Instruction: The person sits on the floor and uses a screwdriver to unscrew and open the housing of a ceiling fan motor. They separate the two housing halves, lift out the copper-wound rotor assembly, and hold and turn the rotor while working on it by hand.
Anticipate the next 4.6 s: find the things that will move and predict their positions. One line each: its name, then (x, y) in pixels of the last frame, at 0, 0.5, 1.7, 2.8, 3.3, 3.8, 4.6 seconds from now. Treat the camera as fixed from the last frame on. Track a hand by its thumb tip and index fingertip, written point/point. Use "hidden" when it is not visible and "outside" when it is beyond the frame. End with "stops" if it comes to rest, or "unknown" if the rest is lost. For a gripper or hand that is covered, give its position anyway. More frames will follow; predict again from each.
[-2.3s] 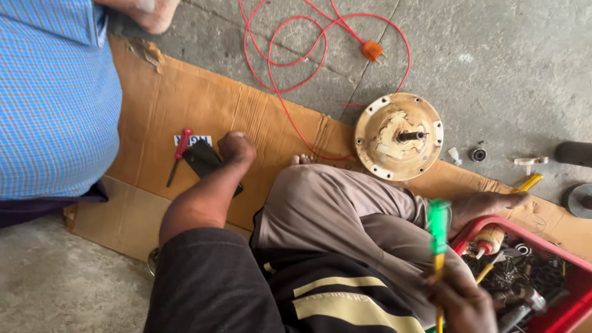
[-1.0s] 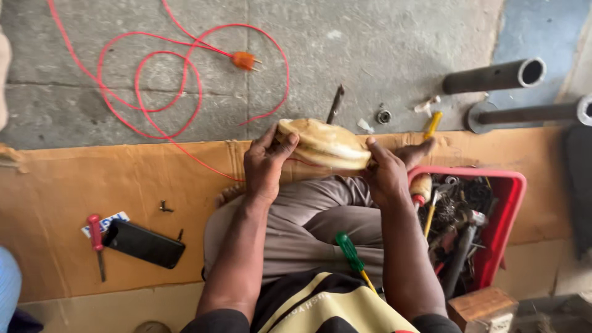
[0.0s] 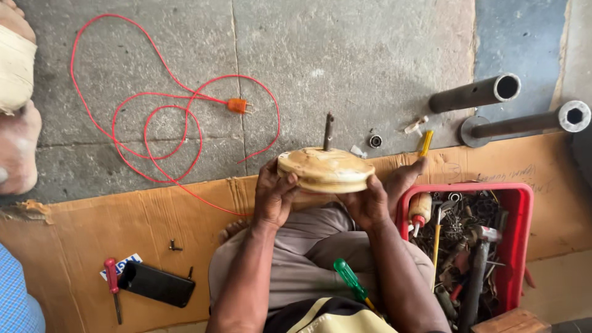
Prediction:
copper-wound fan rotor with shaft and cream cover: (326, 172) (327, 170) (312, 187) (328, 190) (326, 190) (314, 197) (311, 198)
round flanged motor housing half: (326, 165) (327, 162) (313, 181) (329, 185) (327, 184) (314, 191) (312, 192)
left hand: (292, 176)/(286, 157) (295, 178)/(285, 155) (265, 159)/(276, 159) (291, 164)/(287, 153) (292, 167)/(288, 154) (282, 177)/(281, 163) (279, 176)/(277, 163)
right hand: (373, 169)/(345, 152) (381, 161)/(350, 155) (338, 213)/(346, 184) (342, 136)/(332, 131) (339, 132)/(326, 130) (329, 144)/(321, 143) (323, 144)/(322, 145)

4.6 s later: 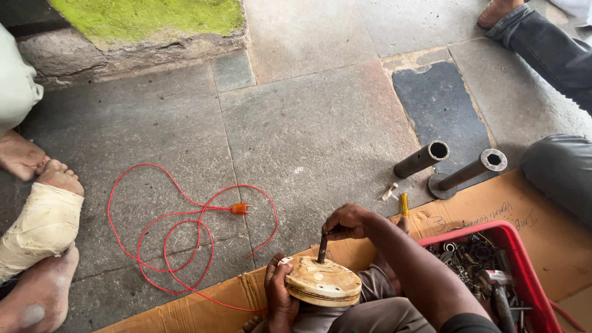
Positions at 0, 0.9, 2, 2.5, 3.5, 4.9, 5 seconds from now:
copper-wound fan rotor with shaft and cream cover: (322, 282) (323, 280) (313, 244) stops
left hand: (286, 267)/(283, 254) (289, 264)/(285, 251) (287, 249)/(272, 232) (289, 251)/(274, 230) (289, 246)/(276, 229) (290, 255)/(280, 235) (290, 252)/(282, 235)
right hand: (317, 227)/(317, 228) (321, 229)/(320, 227) (334, 234)/(340, 213) (330, 240)/(342, 211) (335, 236)/(344, 214) (342, 243)/(351, 219) (338, 241)/(344, 222)

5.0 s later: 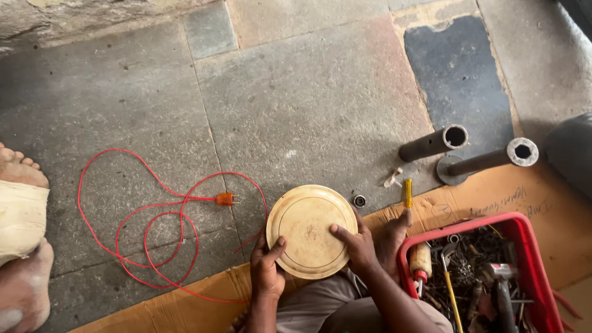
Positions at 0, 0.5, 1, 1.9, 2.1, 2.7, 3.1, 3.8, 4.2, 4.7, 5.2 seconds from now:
copper-wound fan rotor with shaft and cream cover: (312, 231) (314, 244) (314, 248) (373, 313) stops
left hand: (283, 242)/(274, 221) (287, 245)/(283, 231) (271, 266)/(278, 240) (360, 298)/(350, 284) (361, 297)/(348, 285) (353, 293)/(346, 278) (354, 295)/(347, 282) (365, 304)/(351, 291) (364, 304)/(338, 280) outside/(339, 279) outside/(341, 280)
right hand: (334, 229)/(341, 206) (349, 224)/(342, 215) (372, 212)/(361, 196) (424, 294)/(429, 282) (427, 297)/(429, 284) (420, 294)/(426, 280) (424, 297)/(424, 280) (422, 288)/(428, 279) (424, 292)/(428, 278) (417, 299)/(421, 281) (421, 300)/(425, 283)

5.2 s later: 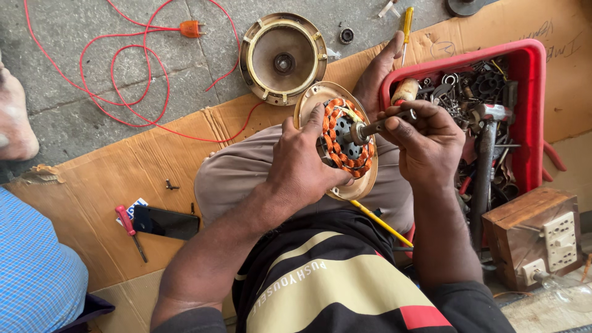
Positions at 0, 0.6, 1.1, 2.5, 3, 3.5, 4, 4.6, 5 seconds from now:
left hand: (350, 181)/(315, 104) (350, 181)/(320, 100) (353, 178)/(317, 103) (361, 175)/(323, 99) (360, 176)/(323, 101) (359, 175)/(319, 103) (365, 192)/(306, 97) (364, 192)/(307, 96) (362, 191)/(301, 98)
right hand: (397, 122)/(405, 105) (404, 126)/(407, 110) (399, 113)/(407, 101) (418, 109)/(412, 110) (401, 117)/(402, 106) (399, 119)/(401, 97) (394, 112)/(409, 110) (406, 125)/(411, 95) (402, 126)/(407, 99)

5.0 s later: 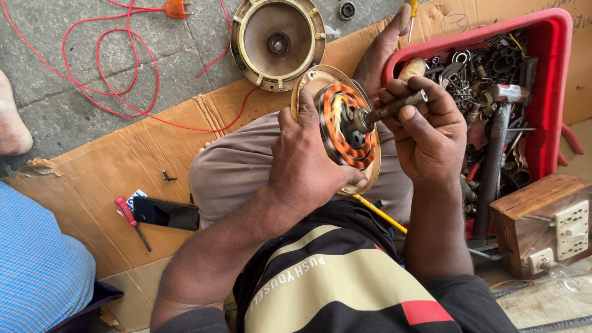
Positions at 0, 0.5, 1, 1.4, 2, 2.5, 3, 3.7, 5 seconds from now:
copper-wound fan rotor with shaft and cream cover: (345, 126) (348, 126) (350, 126) (341, 129) (223, 135) (234, 122) (277, 82) (237, 72) (263, 66)
round flanged motor housing half: (278, 42) (278, 42) (278, 42) (278, 42) (278, 42) (281, 21) outside outside outside
left hand: (364, 182)/(298, 82) (364, 182)/(304, 82) (365, 180)/(311, 79) (347, 139)/(282, 75) (195, 154)/(196, 142) (214, 144)/(215, 135) (260, 104)/(254, 98) (207, 102)/(207, 93) (227, 90)/(217, 84)
right hand: (408, 111)/(414, 82) (408, 111)/(417, 92) (413, 110)/(423, 92) (398, 114)/(409, 91) (350, 85)/(348, 76) (301, 42)/(309, 44) outside (429, 175)/(432, 173) (553, 141)/(561, 142)

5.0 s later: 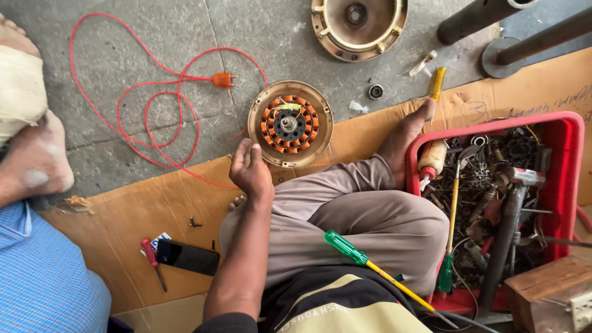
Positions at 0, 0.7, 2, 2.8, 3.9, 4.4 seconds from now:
copper-wound fan rotor with shaft and cream cover: (290, 124) (300, 125) (280, 130) (280, 130) (279, 130) (286, 132)
thin metal punch rod: hidden (340, 122) (272, 118) (255, 105) (317, 129) (331, 131)
red-handled pliers: (430, 275) (430, 275) (430, 275) (422, 268) (377, 157) (362, 157)
left hand: (255, 144)/(246, 137) (275, 136)/(259, 133) (286, 132)/(284, 115) (271, 108)/(275, 106) (319, 132)/(321, 121) (327, 135)/(329, 125)
right hand: (567, 223)/(575, 223) (352, 123)/(355, 111) (459, 184)/(461, 173) (407, 275)/(417, 272) (350, 201)/(375, 167) (356, 195)/(368, 177)

